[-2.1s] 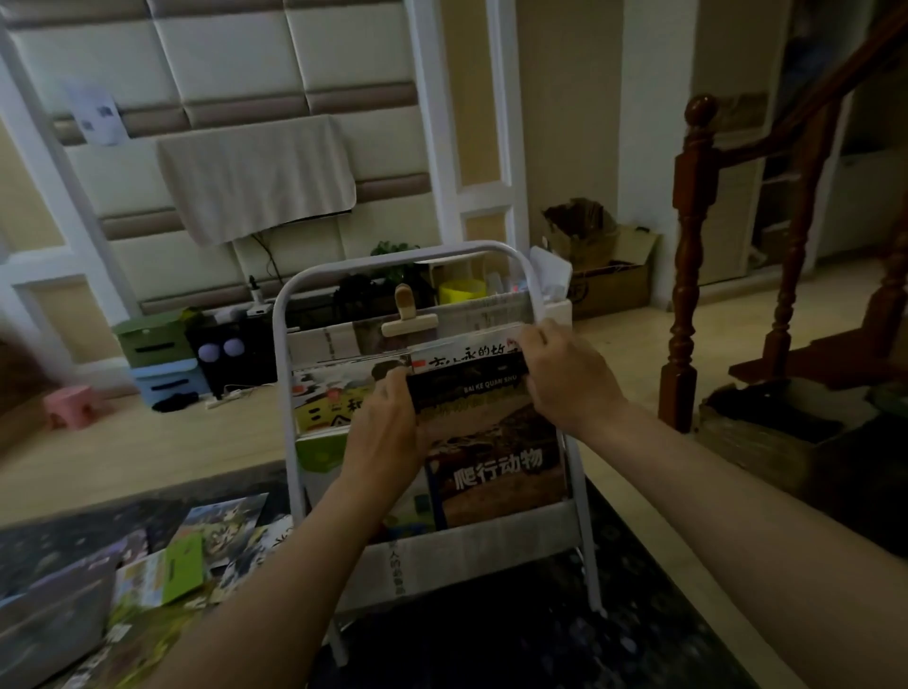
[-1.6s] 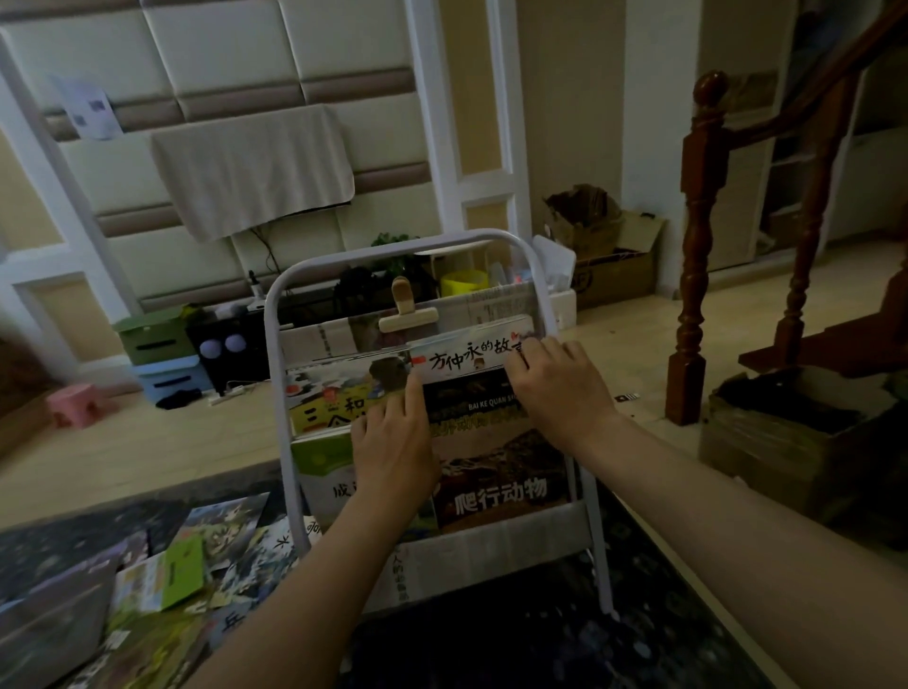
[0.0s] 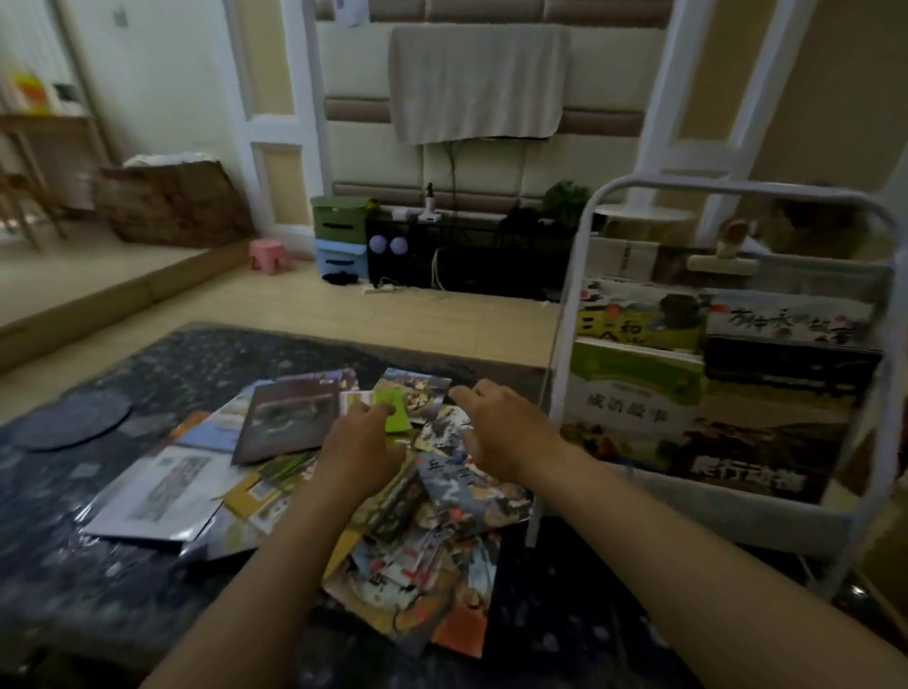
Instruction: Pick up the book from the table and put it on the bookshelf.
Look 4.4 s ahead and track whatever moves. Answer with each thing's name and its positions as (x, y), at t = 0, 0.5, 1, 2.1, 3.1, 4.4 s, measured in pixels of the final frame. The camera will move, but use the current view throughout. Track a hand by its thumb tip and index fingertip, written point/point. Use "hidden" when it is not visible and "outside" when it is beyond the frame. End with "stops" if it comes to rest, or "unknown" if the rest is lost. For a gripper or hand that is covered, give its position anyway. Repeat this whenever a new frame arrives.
dark green insect book (昆虫世界): (380, 494) (350, 467) (354, 473) (348, 463) (332, 499) (773, 371)
left hand: (403, 445)/(388, 412) (347, 486)/(323, 472) (323, 471)/(311, 464) (364, 468)/(366, 463) (408, 464)/(405, 428) (775, 304)/(796, 258)
right hand: (464, 426)/(448, 390) (370, 544)/(375, 481) (369, 549)/(376, 477) (391, 512)/(390, 509) (374, 539)/(355, 527) outside

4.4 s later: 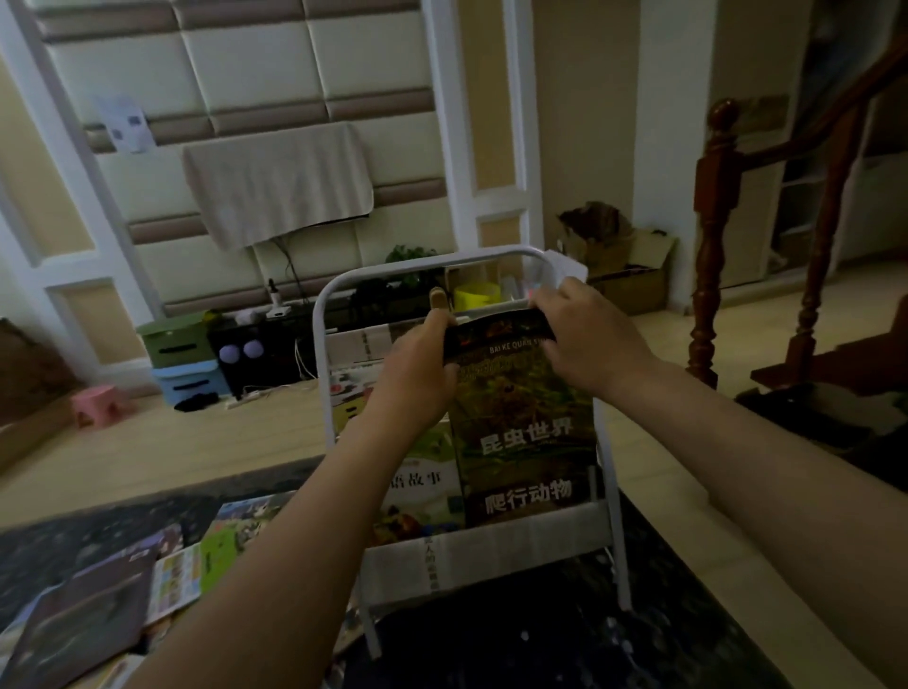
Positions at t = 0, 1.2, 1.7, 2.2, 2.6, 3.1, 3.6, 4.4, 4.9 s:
dark green insect book (昆虫世界): (519, 398) (520, 461) (518, 457) (548, 443) stops
orange idiom book (成语接龙): outside outside outside outside outside outside outside (183, 618) (238, 509)
left hand: (455, 362)/(457, 321) (466, 428)/(463, 373) (423, 430)/(415, 378) (177, 632)/(180, 604) (187, 688)/(165, 655) outside/(181, 649) (207, 686)/(192, 628) (124, 639)/(139, 624) (195, 453)/(202, 444)
right hand: (548, 330)/(535, 305) (536, 397)/(523, 360) (516, 403)/(504, 373) (233, 568)/(232, 544) outside/(216, 642) outside/(208, 674) (189, 664)/(199, 676) (186, 579)/(173, 597) (253, 437)/(268, 436)

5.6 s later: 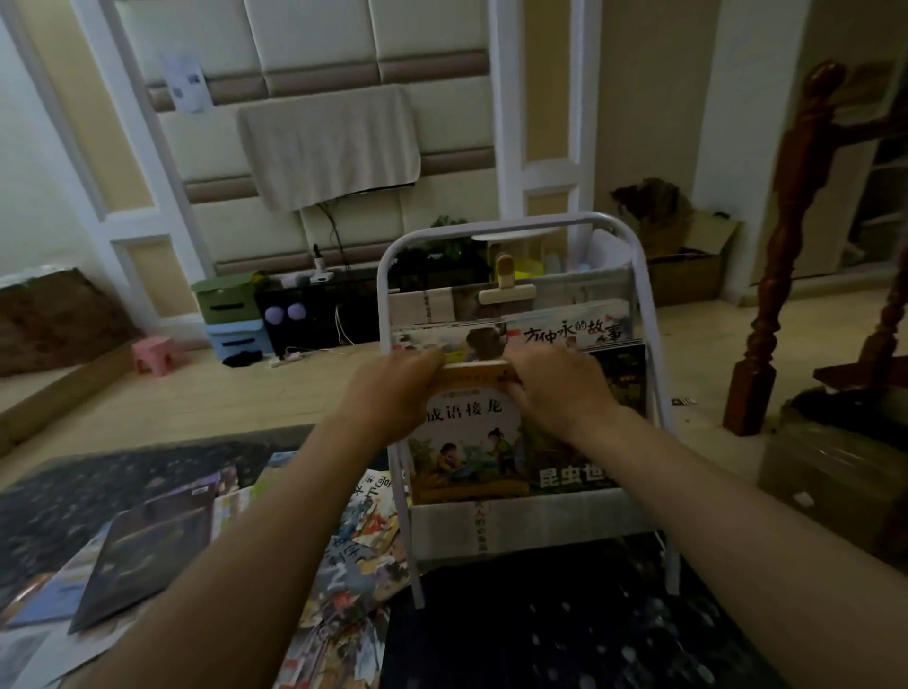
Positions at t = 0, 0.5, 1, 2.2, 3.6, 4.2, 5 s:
orange idiom book (成语接龙): (465, 433) (460, 452) (462, 451) (468, 445) stops
green idiom book (成语填字): (236, 507) (236, 507) (236, 507) (236, 507) (213, 543) (236, 521) (271, 567)
left hand: (429, 390)/(435, 373) (423, 427)/(433, 399) (427, 435)/(433, 380) (216, 592)/(213, 561) (209, 567)/(214, 531) (183, 543)/(171, 523) (232, 567)/(188, 499)
right hand: (499, 375)/(509, 371) (500, 383)/(499, 383) (498, 400)/(496, 375) (277, 552)/(279, 530) (227, 532)/(234, 516) (238, 507)/(244, 458) (284, 531)/(273, 478)

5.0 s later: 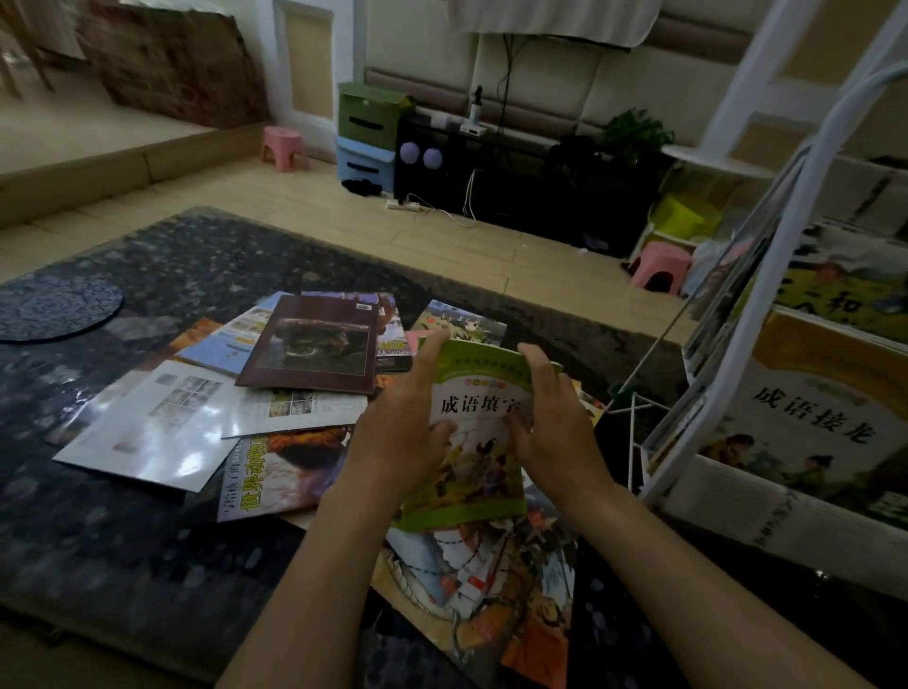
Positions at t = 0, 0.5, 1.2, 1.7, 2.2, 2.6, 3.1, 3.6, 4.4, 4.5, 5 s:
green idiom book (成语填字): (471, 433) (577, 393) (857, 387) (780, 412) (762, 409) (780, 409) (799, 413) stops
Monkey King picture book (大闹天宫): (433, 540) (433, 540) (433, 540) (433, 540) (433, 540) (433, 540) (433, 540) (433, 540) (437, 498) stops
left hand: (451, 419)/(442, 324) (568, 384)/(560, 273) (872, 356)/outside (734, 412)/(783, 308) (730, 402)/(793, 299) (778, 424)/(816, 295) (478, 472)/(466, 414) (442, 480)/(433, 432) (408, 446)/(395, 446) (411, 444)/(399, 443) (403, 433)/(382, 444)
right hand: (507, 405)/(520, 340) (648, 380)/(679, 279) outside outside (896, 394)/outside (899, 398)/outside (514, 466)/(524, 428) (459, 495)/(467, 453) stops

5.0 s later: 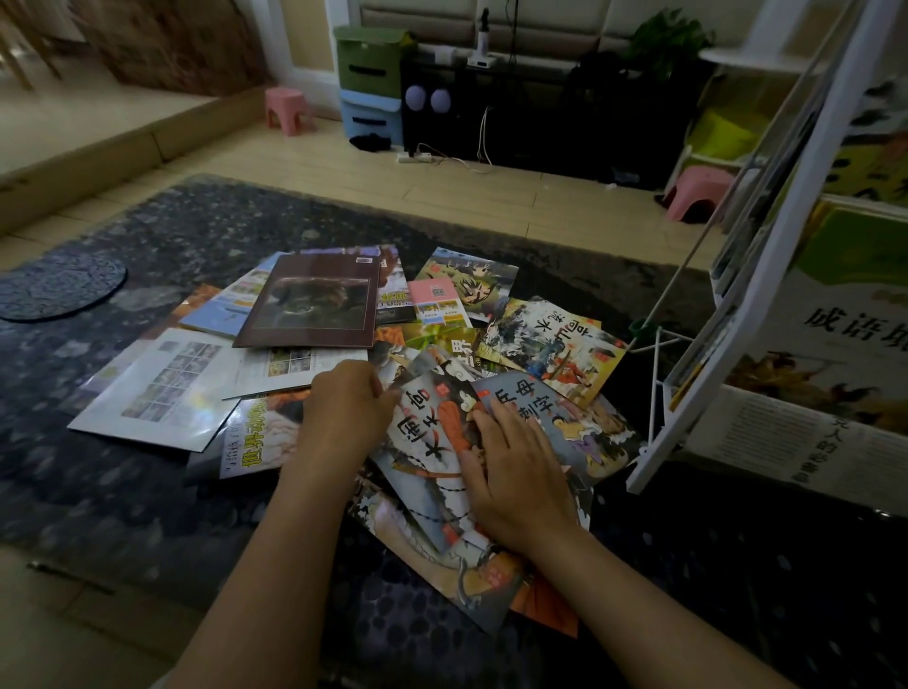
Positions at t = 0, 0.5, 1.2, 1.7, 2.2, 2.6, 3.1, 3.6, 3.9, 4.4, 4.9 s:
Monkey King picture book (大闹天宫): (447, 448) (446, 444) (425, 404) (448, 393) (474, 411) (546, 400) outside outside outside outside outside
left hand: (401, 384)/(380, 396) (440, 403)/(421, 383) (376, 331)/(389, 317) (415, 358)/(411, 313) (426, 363)/(436, 315) (493, 332)/(510, 261) outside outside outside outside outside
right hand: (465, 445)/(477, 405) (470, 440)/(477, 406) (476, 412)/(500, 369) (471, 365)/(483, 332) (539, 387)/(549, 305) (643, 373)/(664, 270) outside outside outside outside outside

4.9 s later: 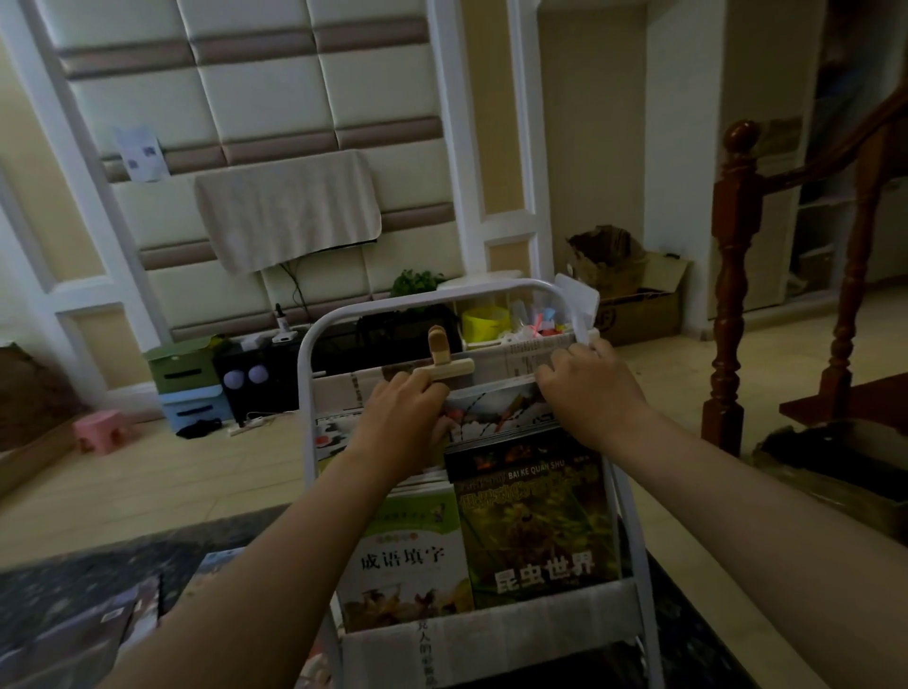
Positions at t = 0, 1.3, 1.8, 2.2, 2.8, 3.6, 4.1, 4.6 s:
Monkey King picture book (大闹天宫): (499, 412) (462, 423) stops
Wu Song tiger picture book (武松打虎): hidden outside outside outside outside outside outside (322, 399)
left hand: (449, 416)/(442, 396) outside outside outside outside outside/(29, 678) (47, 568)/(19, 509) (290, 375)/(287, 324)
right hand: (568, 394)/(563, 388) outside outside outside (119, 664)/(124, 638) (200, 657)/(182, 604) (234, 513)/(211, 453) (419, 354)/(403, 304)

